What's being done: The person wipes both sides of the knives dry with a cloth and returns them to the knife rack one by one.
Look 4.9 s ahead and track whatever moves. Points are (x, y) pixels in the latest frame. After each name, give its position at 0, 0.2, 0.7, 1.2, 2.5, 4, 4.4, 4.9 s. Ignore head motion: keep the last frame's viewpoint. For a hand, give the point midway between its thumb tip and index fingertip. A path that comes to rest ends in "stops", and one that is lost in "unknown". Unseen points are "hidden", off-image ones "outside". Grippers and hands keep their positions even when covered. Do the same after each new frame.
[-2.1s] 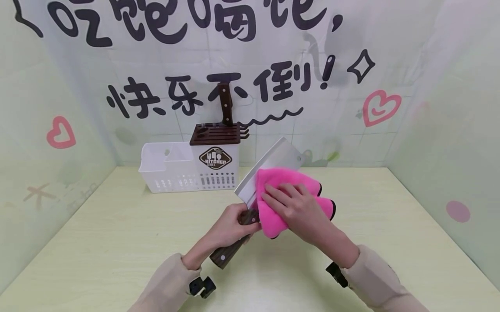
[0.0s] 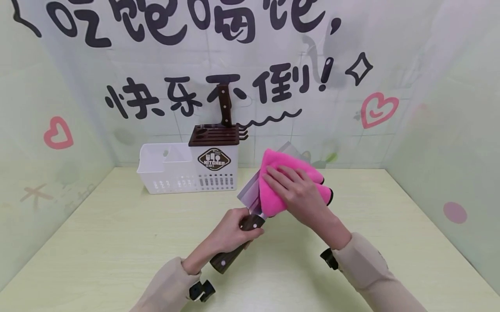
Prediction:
pink cloth with black trim: (291, 180) (296, 176) (304, 170) (308, 172) (318, 187) (312, 219) (316, 221) (316, 221)
left hand: (254, 229) (254, 229) (253, 231) (253, 229) (243, 229) (246, 223) (247, 221) (252, 217)
right hand: (262, 184) (268, 179) (279, 171) (285, 173) (305, 184) (292, 236) (278, 205) (258, 201)

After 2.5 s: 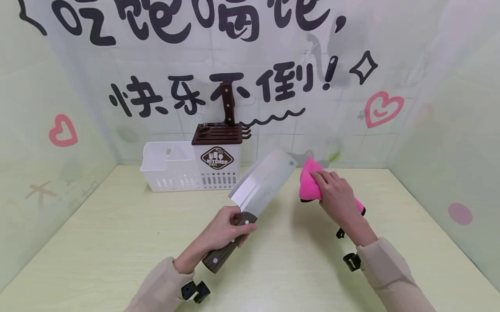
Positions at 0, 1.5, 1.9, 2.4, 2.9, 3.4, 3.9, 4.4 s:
wooden-handled cleaver: (253, 194) (252, 190) (254, 188) (258, 186) (259, 183) (262, 186) (268, 186) (265, 197)
pink cloth with black trim: (322, 186) (315, 219) stops
left hand: (246, 228) (249, 222) (250, 220) (255, 216) (260, 218) (264, 221) (261, 203) (260, 200)
right hand: (308, 183) (295, 235) (282, 204) (262, 200) (254, 198) (260, 196) (263, 197) (265, 197)

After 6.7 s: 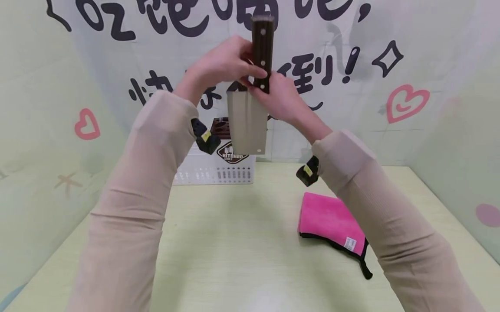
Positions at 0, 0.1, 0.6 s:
wooden-handled cleaver: (250, 102) (248, 93) (236, 73)
left hand: (259, 70) (257, 59) (246, 34)
right hand: (246, 83) (244, 73) (236, 51)

